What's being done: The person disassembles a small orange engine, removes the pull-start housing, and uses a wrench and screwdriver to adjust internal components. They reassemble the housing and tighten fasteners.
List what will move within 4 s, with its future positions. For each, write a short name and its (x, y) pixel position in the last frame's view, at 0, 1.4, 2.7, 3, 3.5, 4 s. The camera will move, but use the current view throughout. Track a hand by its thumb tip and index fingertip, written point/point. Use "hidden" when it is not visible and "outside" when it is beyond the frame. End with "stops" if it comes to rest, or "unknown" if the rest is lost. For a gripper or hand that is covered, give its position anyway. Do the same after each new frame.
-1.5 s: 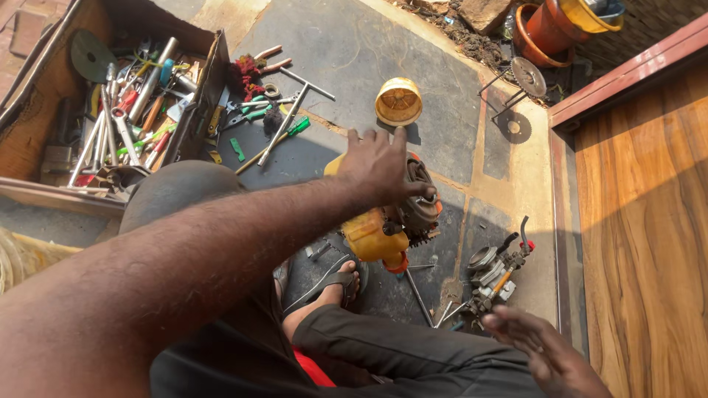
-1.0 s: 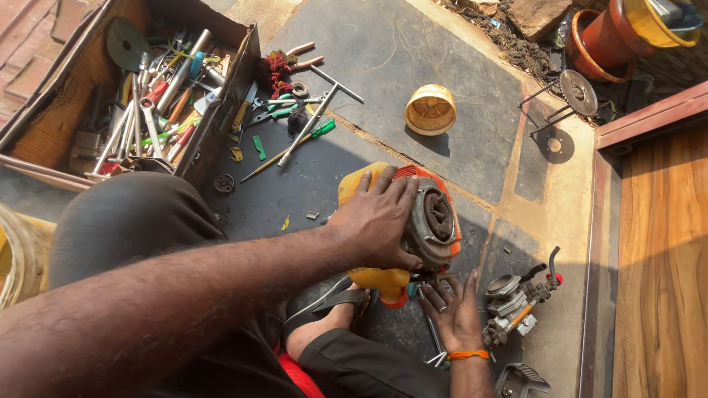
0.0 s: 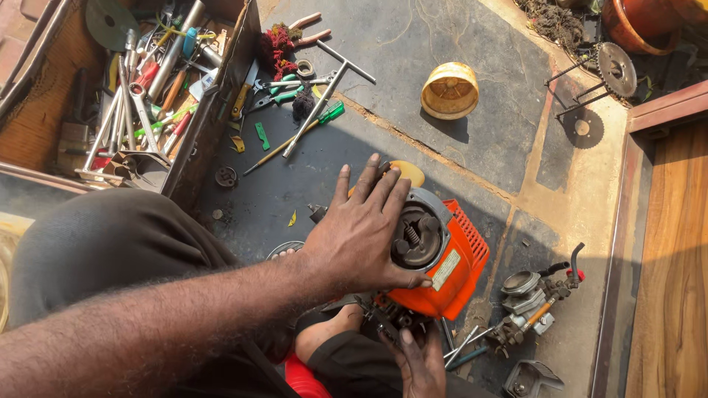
left hand: (426, 285)/(399, 178) (438, 267)/(419, 180) (440, 270)/(431, 198) (441, 269)/(434, 200) stops
right hand: (410, 330)/(422, 303) (442, 238)/(445, 217) (440, 233)/(454, 223) (448, 236)/(449, 213) (445, 226)/(468, 231) (454, 233)/(477, 232)

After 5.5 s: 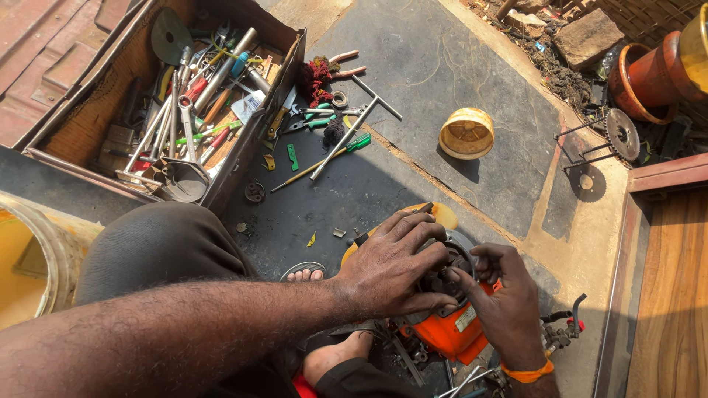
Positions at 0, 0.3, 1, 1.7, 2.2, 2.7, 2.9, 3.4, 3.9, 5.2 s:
left hand: (450, 307)/(440, 252) (449, 299)/(448, 265) (440, 299)/(441, 270) (440, 302)/(442, 268) (440, 301)/(441, 257) (438, 298)/(432, 266) (435, 299)/(438, 272) (438, 301)/(442, 272) (438, 300)/(437, 266) (424, 305)/(441, 279)
right hand: (456, 274)/(474, 253) (457, 268)/(474, 258) (456, 279)/(474, 258) (454, 279)/(467, 254) (456, 274)/(460, 254) (457, 274)/(462, 255) (455, 276)/(463, 258) (457, 276)/(468, 254) (457, 275)/(458, 256) (443, 275)/(459, 258)

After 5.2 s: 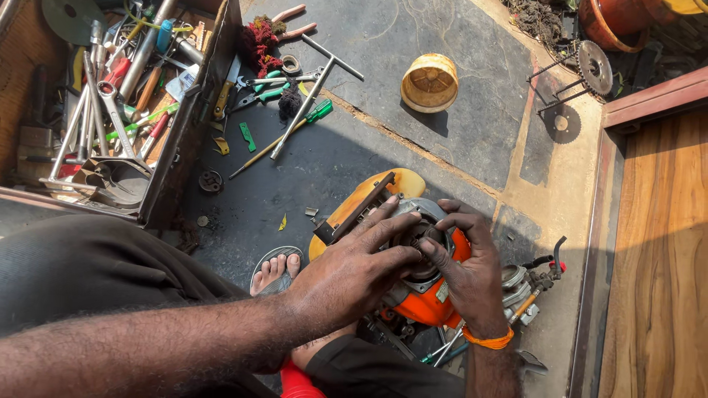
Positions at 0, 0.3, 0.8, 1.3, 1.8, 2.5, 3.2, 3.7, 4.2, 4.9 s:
small orange engine with yellow fuel tank: (413, 256) (408, 255) (412, 255) (411, 250) (415, 249) (405, 248) (405, 239) (407, 248) (407, 249) (416, 246)
left hand: (406, 281)/(421, 252) (407, 283)/(403, 240) (409, 284)/(409, 240) (406, 274)/(421, 239) (404, 256)/(408, 232) (394, 241)/(396, 225) (400, 240)/(403, 217) (414, 251)/(411, 221) (403, 264)/(415, 242) (418, 253)/(428, 227)
right hand: (423, 246)/(439, 226) (429, 246)/(432, 226) (433, 241)/(434, 222) (425, 232)/(434, 221) (526, 244)/(517, 229) (378, 343)/(385, 322) (389, 280)/(452, 221) (384, 290)/(443, 214) (383, 298)/(441, 219) (399, 297)/(451, 217)

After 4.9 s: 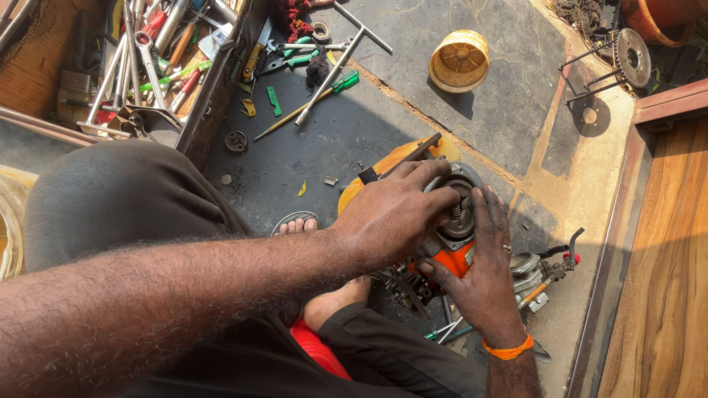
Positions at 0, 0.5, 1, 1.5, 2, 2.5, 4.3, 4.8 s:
silver open-end wrench: (267, 56) (267, 56) (267, 56) (267, 56) (267, 56) (267, 56) (267, 56) (277, 116)
knife with yellow handle: (257, 51) (257, 51) (257, 51) (257, 51) (257, 51) (257, 51) (257, 51) (259, 102)
left hand: (442, 224)/(455, 199) (437, 224)/(441, 196) (440, 233)/(440, 193) (434, 227)/(436, 196) (429, 227)/(437, 208) (431, 228)/(440, 202) (289, 133)/(281, 120) (271, 122)/(277, 106)
right hand: (417, 267)/(479, 192) (410, 266)/(474, 191) (411, 267)/(474, 192) (458, 229)/(470, 199) (456, 217)/(466, 205) (458, 220)/(465, 201) unknown

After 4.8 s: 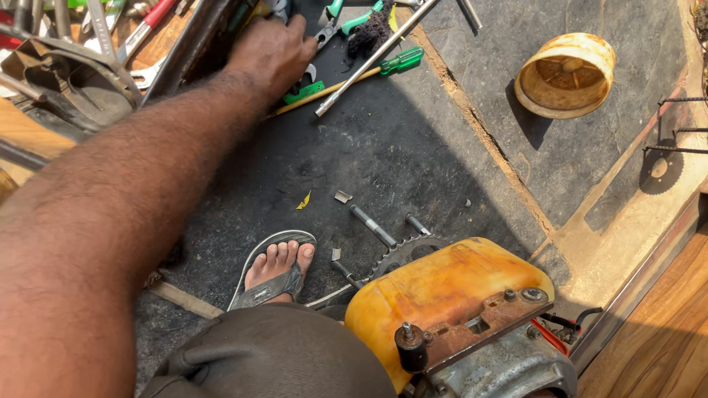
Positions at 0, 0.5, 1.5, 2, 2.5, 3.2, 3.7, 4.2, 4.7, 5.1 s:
small orange engine with yellow fuel tank: hidden hidden (453, 302) (444, 239) (457, 264) (459, 280) stops
silver open-end wrench: (301, 69) (343, 95) outside outside outside outside outside outside outside outside
knife with yellow handle: (281, 71) (270, 141) (252, 159) stops
left hand: (289, 58)/(302, 36) (304, 81)/(306, 70) (590, 312)/(562, 282) (493, 169)/(460, 141) (504, 186)/(483, 162) (510, 270)/(504, 148) (502, 271)/(478, 194) (505, 268)/(486, 188) (504, 271)/(482, 191) (505, 271)/(481, 192)

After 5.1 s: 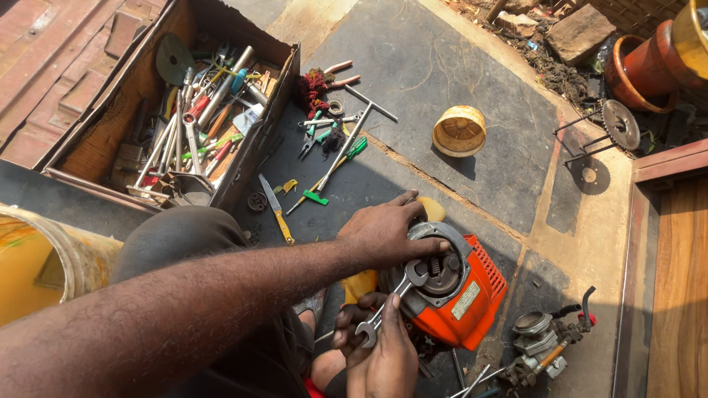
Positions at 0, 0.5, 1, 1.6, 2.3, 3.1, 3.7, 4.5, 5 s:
silver open-end wrench: (391, 302) (452, 317) (435, 313) (398, 308) (490, 292) (473, 317) (493, 363) hidden hidden
left hand: (446, 250)/(423, 216) (450, 252)/(427, 216) (449, 253)/(420, 220) (444, 251)/(424, 216) (439, 305)/(454, 242) (444, 311)/(454, 239) (440, 306)/(452, 240) (435, 277)/(439, 208) (426, 252)/(437, 214)
right hand: (400, 306)/(367, 310) (464, 327)/(438, 333) (447, 318)/(426, 341) (403, 330)/(380, 327) (494, 299)/(493, 293) (480, 317)/(467, 337) (494, 375)/(478, 351) (431, 329)/(443, 322) (422, 345)/(439, 335)

